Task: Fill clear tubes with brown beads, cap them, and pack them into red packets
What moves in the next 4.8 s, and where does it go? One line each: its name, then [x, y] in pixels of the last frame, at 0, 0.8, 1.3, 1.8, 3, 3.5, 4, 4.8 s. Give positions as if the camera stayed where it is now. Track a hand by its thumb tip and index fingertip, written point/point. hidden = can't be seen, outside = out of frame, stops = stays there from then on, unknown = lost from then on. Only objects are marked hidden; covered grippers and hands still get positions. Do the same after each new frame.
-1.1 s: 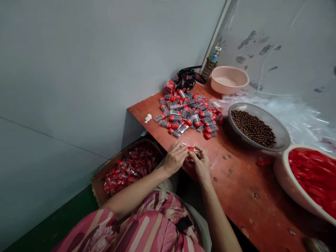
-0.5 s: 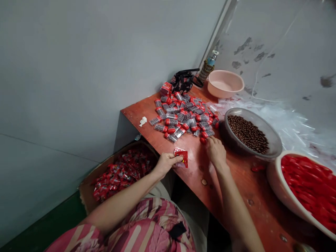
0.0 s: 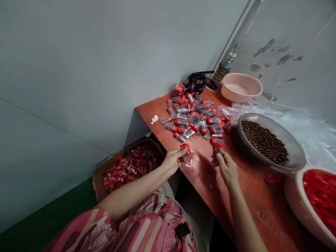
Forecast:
red printed packet: [187, 154] [198, 157] [199, 157] [199, 157] [201, 170] [196, 154] [199, 158] [199, 158]
clear bead tube with red cap: [216, 157] [198, 173] [199, 173] [199, 173] [203, 170] [196, 171] [199, 173] [199, 175]
left hand: [187, 149]/[187, 153] [198, 156]/[198, 159] [202, 164]/[200, 166] [202, 163]/[200, 166] [201, 178]/[193, 182] [199, 159]/[198, 163] [204, 167]/[203, 168] [202, 167]/[203, 172]
right hand: [217, 154]/[213, 153] [199, 175]/[197, 172] [201, 174]/[197, 176] [200, 175]/[198, 173] [207, 159]/[204, 161] [196, 176]/[198, 173] [198, 178]/[199, 177] [198, 177]/[198, 179]

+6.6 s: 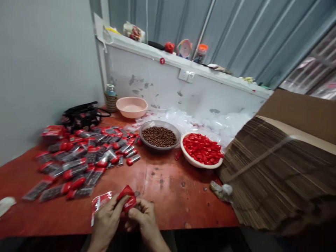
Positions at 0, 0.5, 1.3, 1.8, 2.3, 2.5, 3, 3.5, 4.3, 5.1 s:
red printed packet: [127, 197] [136, 198] [130, 199] [126, 205] [118, 204] [116, 197] [133, 207] [133, 201] [119, 212] [122, 210]
clear bead tube with red cap: [130, 205] [138, 207] [135, 205] [129, 211] [124, 213] [138, 202] [140, 200] [142, 189] [154, 188] [136, 201]
right hand: [130, 212]/[128, 209] [140, 213]/[136, 210] [136, 212]/[132, 210] [132, 213]/[129, 214] [129, 217]/[126, 220] [138, 203]/[138, 207] [138, 195]/[136, 187] [140, 192]/[143, 191] [158, 183]/[150, 182] [133, 208]/[133, 201]

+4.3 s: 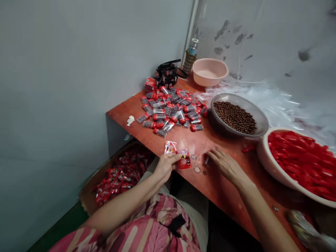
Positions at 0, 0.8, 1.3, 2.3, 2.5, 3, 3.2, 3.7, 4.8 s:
red printed packet: [183, 160] [186, 160] [182, 155] [189, 155] [191, 157] [187, 154] [192, 158] [194, 169] [191, 158]
clear bead tube with red cap: [208, 160] [197, 161] [194, 175] [192, 171] [193, 171] [192, 165] [194, 165] [195, 174] [194, 162]
left hand: [183, 155]/[183, 158] [186, 156]/[188, 158] [181, 152]/[182, 153] [193, 162]/[193, 163] [193, 165]/[194, 167] [191, 160]/[192, 162] [195, 164]/[197, 169] [198, 175]/[197, 179] [194, 160]/[197, 164]
right hand: [215, 159]/[206, 153] [194, 165]/[194, 159] [190, 179]/[192, 176] [189, 175]/[191, 174] [190, 175]/[192, 175] [193, 173]/[197, 169] [196, 172]/[197, 171] [188, 184]/[196, 155] [198, 169]/[198, 166]

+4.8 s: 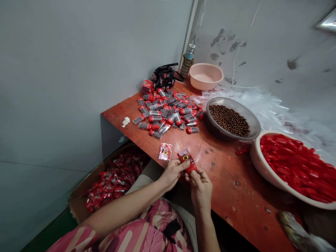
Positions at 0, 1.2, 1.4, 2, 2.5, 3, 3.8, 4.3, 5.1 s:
red printed packet: [186, 160] [185, 160] [185, 160] [183, 160] [185, 161] [187, 160] [185, 159] [166, 161] hidden
clear bead tube with red cap: [190, 165] [189, 163] [189, 164] [186, 164] [187, 165] [189, 165] [187, 163] [168, 164] hidden
left hand: [190, 163]/[192, 167] [190, 162]/[192, 167] [190, 164]/[192, 166] [187, 161]/[189, 167] [186, 161]/[187, 166] [189, 162]/[190, 166] [187, 159]/[188, 163] [165, 160]/[168, 163] [168, 153]/[171, 149]
right hand: [193, 172]/[193, 169] [192, 170]/[192, 166] [193, 170]/[191, 167] [191, 170]/[191, 167] [191, 174]/[190, 166] [192, 171]/[192, 170] [193, 169]/[190, 167] [178, 169]/[178, 164] [180, 165]/[179, 165]

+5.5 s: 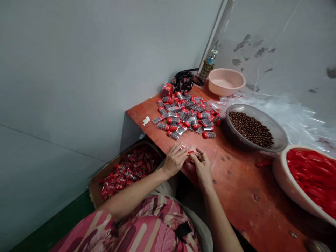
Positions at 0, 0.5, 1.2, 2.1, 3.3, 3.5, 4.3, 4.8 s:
red printed packet: [188, 154] [189, 156] [185, 152] [194, 150] [191, 151] [192, 152] [200, 155] [200, 154]
clear bead tube with red cap: [209, 134] [209, 134] [213, 144] [197, 163] [211, 173] [212, 177] [205, 165] [204, 164]
left hand: [188, 157]/[191, 153] [190, 158]/[187, 162] [187, 150]/[187, 153] [196, 149]/[195, 153] [192, 150]/[193, 152] [192, 149]/[192, 152] [199, 153]/[199, 155] [202, 154]/[201, 157]
right hand: [193, 154]/[196, 149] [200, 146]/[199, 144] [214, 145]/[217, 141] [198, 168]/[200, 163] [216, 172]/[205, 165] [220, 176]/[215, 171] [209, 172]/[210, 170] [208, 172]/[209, 169]

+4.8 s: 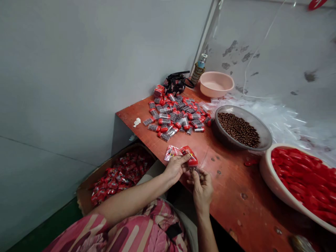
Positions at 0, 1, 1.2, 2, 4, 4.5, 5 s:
red printed packet: [188, 155] [195, 172] [193, 169] [188, 164] hidden hidden [197, 164]
clear bead tube with red cap: [193, 165] [200, 171] [198, 170] [200, 170] [206, 172] stops
left hand: [190, 154]/[190, 158] [195, 171]/[187, 176] [192, 165]/[192, 168] [188, 159]/[189, 163] unknown
right hand: [195, 172]/[197, 169] [202, 167]/[201, 161] [200, 168]/[202, 162] [198, 170]/[200, 166] [235, 184]/[232, 181] stops

